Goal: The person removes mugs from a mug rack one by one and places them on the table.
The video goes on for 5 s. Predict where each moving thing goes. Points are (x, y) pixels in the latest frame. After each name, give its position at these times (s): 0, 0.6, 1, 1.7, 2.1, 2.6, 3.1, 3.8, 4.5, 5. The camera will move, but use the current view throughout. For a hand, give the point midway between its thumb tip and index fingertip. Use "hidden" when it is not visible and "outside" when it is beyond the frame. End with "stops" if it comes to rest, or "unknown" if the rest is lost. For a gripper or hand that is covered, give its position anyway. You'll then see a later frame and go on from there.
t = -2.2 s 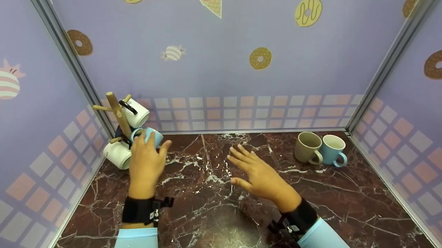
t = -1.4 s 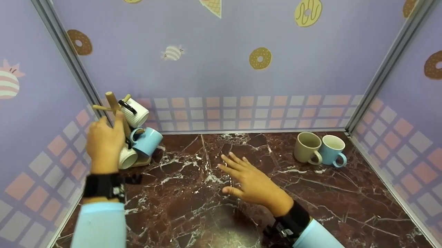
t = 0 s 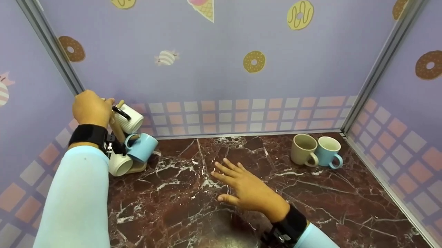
wooden mug rack: (117, 131) (116, 131) (116, 129) (116, 121) (115, 122) (117, 120) (116, 118) (120, 121) stops
white ribbed mug with black handle: (129, 118) (131, 121) (133, 125) (128, 133) (126, 133) stops
light blue mug: (142, 147) (138, 153) (130, 159) (119, 161) (118, 161) (118, 162) (114, 162) stops
white mug with black rim: (119, 164) (113, 164) (108, 157) hidden hidden hidden hidden hidden hidden hidden
left hand: (106, 100) (105, 101) (106, 106) (106, 98) (107, 98) (107, 98) (107, 99) (104, 109) (115, 132) (120, 135)

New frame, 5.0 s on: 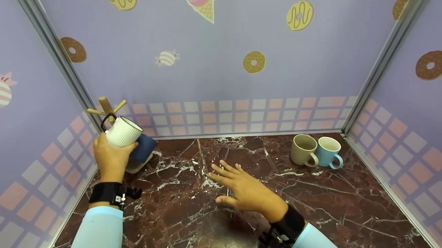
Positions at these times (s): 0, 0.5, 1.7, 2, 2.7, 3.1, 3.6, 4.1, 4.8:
white ribbed mug with black handle: (124, 132) (123, 131) (202, 135) (217, 143) (237, 157) (236, 160) (241, 160) (243, 153) (260, 141)
left hand: (121, 135) (120, 134) (198, 141) (213, 147) (227, 152) (224, 151) (228, 150) (221, 148) (232, 159)
right hand: (208, 184) (208, 185) (233, 156) (245, 146) (251, 140) (252, 150) (259, 155) (260, 151) (271, 145)

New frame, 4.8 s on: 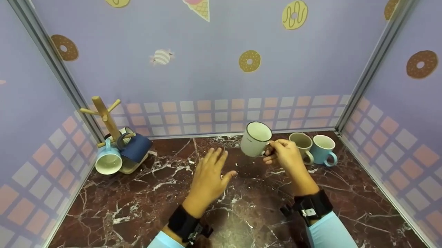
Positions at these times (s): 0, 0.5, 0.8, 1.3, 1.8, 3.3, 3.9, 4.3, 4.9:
white ribbed mug with black handle: (256, 139) (263, 144) (267, 147) (272, 149) stops
left hand: (229, 158) (240, 171) (243, 177) (245, 180) (244, 181) (214, 155) (182, 142) (164, 139) (132, 136)
right hand: (267, 143) (272, 148) (274, 150) (279, 152) (282, 152) (260, 138) (236, 149) (227, 159) (225, 162)

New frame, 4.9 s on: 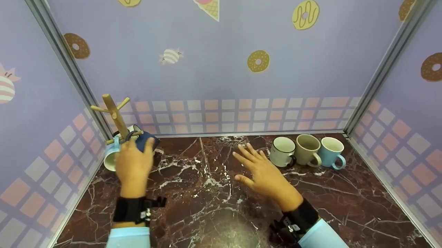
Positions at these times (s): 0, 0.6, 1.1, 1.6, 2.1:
light blue mug: (111, 156) (111, 156) (111, 156) (120, 158) (119, 157)
left hand: (140, 134) (104, 108) (110, 99) (113, 97) (113, 96)
right hand: (232, 162) (227, 166) (223, 171) unknown

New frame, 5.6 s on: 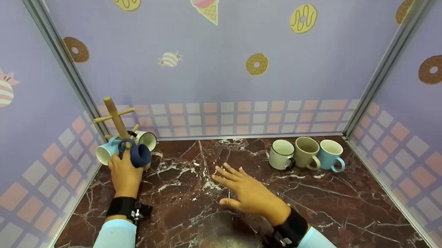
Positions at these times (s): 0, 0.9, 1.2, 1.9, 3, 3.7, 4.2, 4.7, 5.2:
dark blue mug: (139, 155) (142, 156) (142, 158) (180, 141) (226, 182) (227, 186) (226, 174) (236, 154) (246, 152)
left hand: (135, 154) (138, 155) (139, 157) (180, 140) (223, 180) (219, 177) (217, 163) (211, 151) (227, 164)
right hand: (212, 186) (213, 185) (213, 184) (222, 172) (238, 154) (241, 173) (243, 170) (250, 159) (254, 158)

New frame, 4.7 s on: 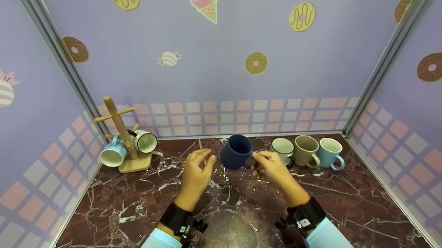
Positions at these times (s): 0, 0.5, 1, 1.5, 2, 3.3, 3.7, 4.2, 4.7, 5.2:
dark blue mug: (236, 152) (246, 150) (252, 152) (256, 152) stops
left hand: (211, 150) (227, 163) (235, 172) (239, 175) (240, 176) (220, 163) (204, 151) (171, 140) (137, 128) (105, 98)
right hand: (250, 158) (254, 156) (255, 157) (259, 157) (257, 158) (251, 148) (237, 151) (228, 164) (224, 168) (219, 174)

